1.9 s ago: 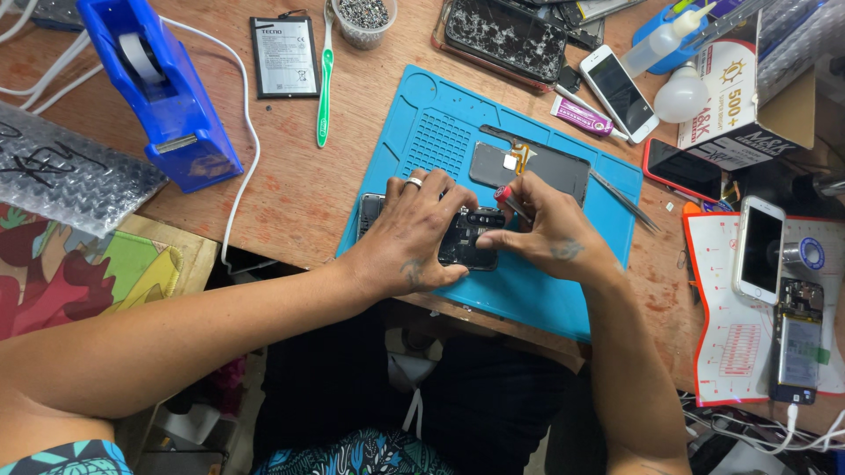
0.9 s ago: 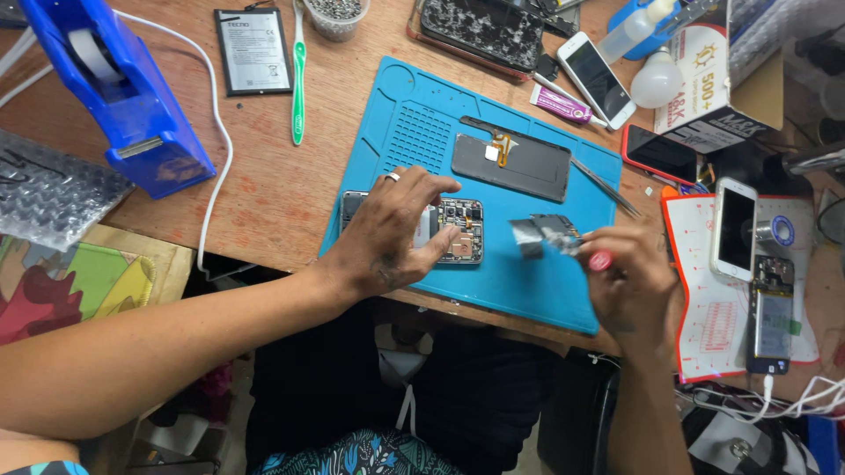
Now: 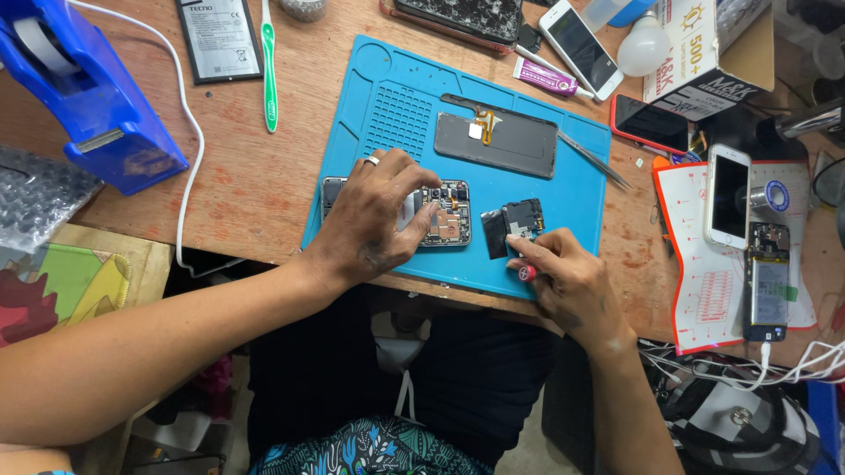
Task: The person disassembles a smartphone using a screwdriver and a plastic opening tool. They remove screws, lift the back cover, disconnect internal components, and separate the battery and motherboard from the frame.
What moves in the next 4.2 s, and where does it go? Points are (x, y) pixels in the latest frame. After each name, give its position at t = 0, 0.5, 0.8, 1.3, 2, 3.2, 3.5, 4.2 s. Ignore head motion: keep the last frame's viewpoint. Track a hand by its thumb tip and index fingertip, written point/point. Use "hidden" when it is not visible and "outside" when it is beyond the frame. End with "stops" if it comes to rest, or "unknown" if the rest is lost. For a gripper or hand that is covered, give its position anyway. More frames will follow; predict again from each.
black motherboard cover: (512, 227) (515, 227) (518, 220) (534, 225) (544, 235) (560, 252) stops
red-capped screwdriver: (528, 273) (542, 266) (539, 267) (568, 262) (584, 260) (594, 254) stops
left hand: (431, 211)/(432, 188) (428, 212)/(431, 191) (436, 213)/(439, 194) (536, 240)/(545, 213) (525, 221)/(539, 219) (555, 236)/(551, 232) stops
right hand: (532, 268)/(514, 238) (513, 264)/(527, 233) (523, 248)/(531, 228) (559, 235)/(554, 222) (567, 232)/(567, 222) (568, 237)/(575, 218) (566, 239)/(573, 225) (566, 240)/(576, 226)

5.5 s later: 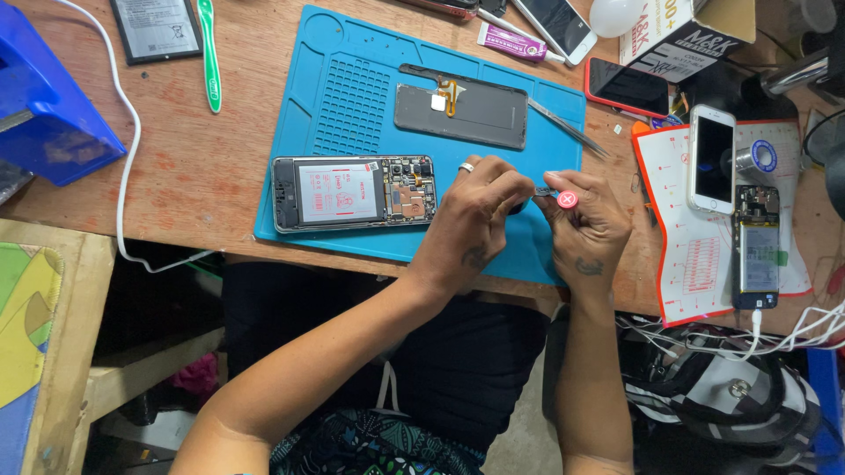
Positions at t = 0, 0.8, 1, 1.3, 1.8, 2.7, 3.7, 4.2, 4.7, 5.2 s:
black motherboard cover: (528, 199) (524, 185) (519, 181) (524, 185) (526, 191) (481, 193) (546, 172) (556, 180) (562, 189) (535, 189)
red-capped screwdriver: (568, 202) (592, 214) (592, 222) (566, 235) (549, 228) (433, 31) (573, 136) (570, 152) (578, 155) (572, 150)
left hand: (512, 201)/(528, 194) (510, 177)/(516, 168) (511, 179)/(516, 171) (516, 185)/(520, 160) (522, 195)/(521, 167) (511, 198)/(513, 189) (515, 181)/(520, 160) (508, 177)/(513, 159) (535, 208)/(527, 153) (416, 144)/(409, 119)
right hand: (535, 198)/(549, 180) (552, 191)/(567, 183) (553, 192)/(565, 185) (533, 199)/(548, 186) (540, 199)/(535, 184) (423, 40)/(432, 37) (557, 178)/(546, 162) (549, 187)/(539, 175) (562, 180)/(554, 171) (551, 177)/(554, 165)

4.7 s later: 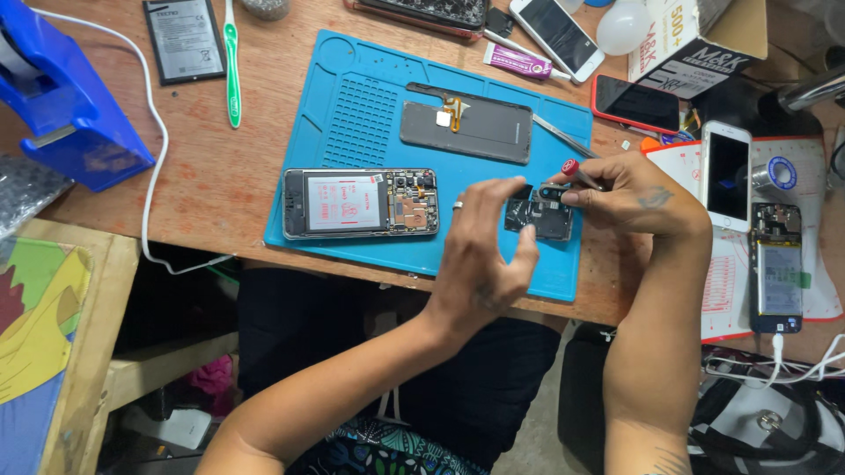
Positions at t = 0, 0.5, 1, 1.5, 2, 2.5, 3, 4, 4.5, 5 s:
black motherboard cover: (540, 215) (526, 210) (440, 144) stops
red-capped screwdriver: (581, 175) (571, 169) (442, 117) (406, 100) (433, 156) (436, 145) (391, 142) stops
phone battery with red-printed label: (346, 203) (346, 203) (346, 203) (357, 211) (355, 226) (370, 228) (372, 224) stops
left hand: (530, 229)/(521, 175) (413, 165)/(407, 141) (357, 247)/(349, 152) (353, 213)/(334, 198) (348, 194)/(337, 188) (350, 208)/(346, 201) (352, 208)/(347, 193) (359, 215)/(352, 199) stops
right hand: (564, 200)/(557, 191) (554, 197)/(559, 185) (493, 164)/(478, 148) (462, 154)/(459, 130) (464, 195)/(466, 178) (457, 187)/(466, 168) (409, 190)/(406, 175) (401, 198)/(397, 176) (402, 200)/(404, 184) (404, 195)/(393, 175)

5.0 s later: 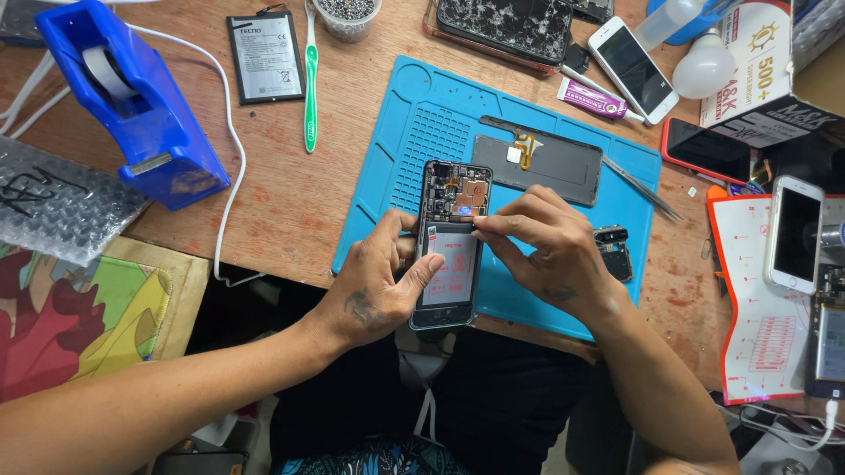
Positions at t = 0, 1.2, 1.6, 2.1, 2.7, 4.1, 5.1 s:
opened smartphone body: (449, 245) (455, 247) (456, 246) (456, 246) (467, 209) (440, 225) (423, 220)
phone battery with red-printed label: (448, 268) (451, 271) (454, 270) (453, 268) (469, 234) (451, 243) (439, 242)
left hand: (438, 259)/(431, 239) (440, 262)/(432, 240) (440, 263)/(433, 239) (440, 255)/(437, 229) (458, 222)/(447, 189) (421, 241)/(429, 211) (407, 256)/(408, 215)
right hand: (479, 239)/(474, 221) (493, 245)/(501, 240) (485, 244)/(509, 214) (502, 225)/(511, 197) (499, 240)/(493, 192) (649, 171)/(658, 154) (694, 222)/(717, 200)

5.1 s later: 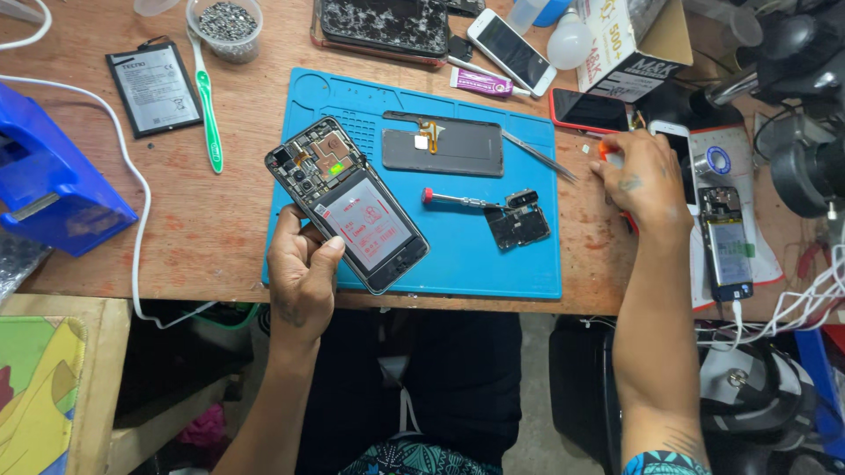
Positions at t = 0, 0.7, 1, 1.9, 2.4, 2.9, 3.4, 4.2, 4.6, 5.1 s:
opened smartphone body: (346, 205) (349, 205) (352, 207) (356, 216) (358, 214) (357, 215) (357, 214) (364, 208) stops
phone battery with red-printed label: (366, 223) (366, 223) (372, 222) (373, 233) (378, 232) (378, 234) (377, 234) (383, 227) (386, 227) (390, 224)
orange and black opening tool: (606, 150) (612, 157) (607, 166) (502, 231) (534, 258) (489, 236) (483, 234) (475, 208) (485, 208) (482, 216)
left hand: (337, 242)/(331, 204) (340, 245)/(334, 204) (341, 238)/(335, 199) (341, 239)/(341, 210) (355, 240)/(345, 209) (355, 247)/(342, 210) (355, 246)/(342, 209) (355, 235)/(355, 205) (363, 231)/(359, 196) (375, 233)/(361, 212)
right hand: (595, 167)/(608, 144) (612, 168)/(634, 160) (604, 169)/(624, 169) (516, 231)/(524, 224) (481, 253)/(496, 235) (446, 230)/(456, 209) (439, 226)/(449, 208) (451, 208)/(442, 198) (455, 212)/(451, 195) (419, 236)/(436, 199)

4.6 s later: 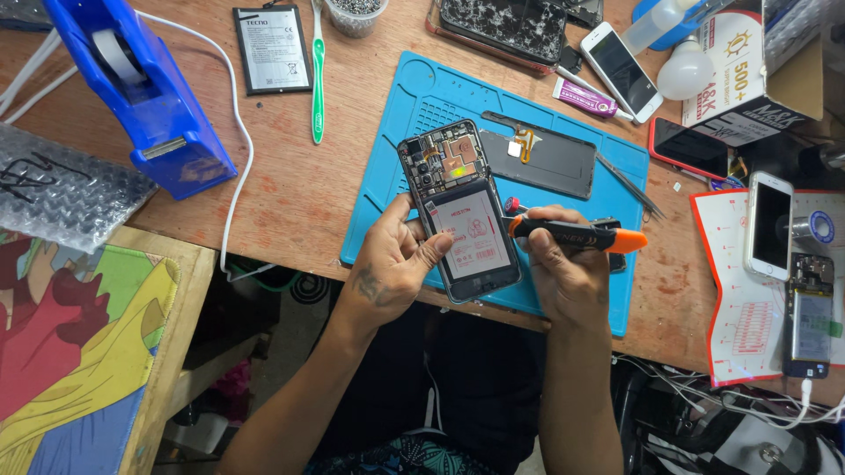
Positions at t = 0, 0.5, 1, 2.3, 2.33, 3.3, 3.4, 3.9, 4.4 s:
opened smartphone body: (458, 211) (455, 208) (445, 202) (442, 223) (442, 223) (443, 228) (447, 229) (457, 228) (465, 227)
phone battery with red-printed label: (467, 234) (471, 231) (486, 228) (627, 238) (627, 238) (608, 234) stops
orange and black opening tool: (576, 236) (579, 246) (582, 275) (706, 283) (706, 282) (751, 260) (742, 260) (667, 248) (657, 263)
left hand: (453, 235)/(449, 198) (461, 239)/(448, 214) (454, 233)/(442, 214) (459, 249)/(436, 205) (459, 250)/(436, 206) (444, 233)/(441, 209) (443, 229)/(442, 212) (450, 227)/(449, 199) (455, 227)/(447, 204)
right hand: (542, 233)/(540, 214) (504, 251)/(530, 218) (512, 246)/(544, 227) (654, 251)/(681, 242) (653, 251)/(681, 242) (684, 252)/(694, 254) (687, 259)/(696, 262) (665, 268)/(686, 221) (668, 247)/(680, 232)

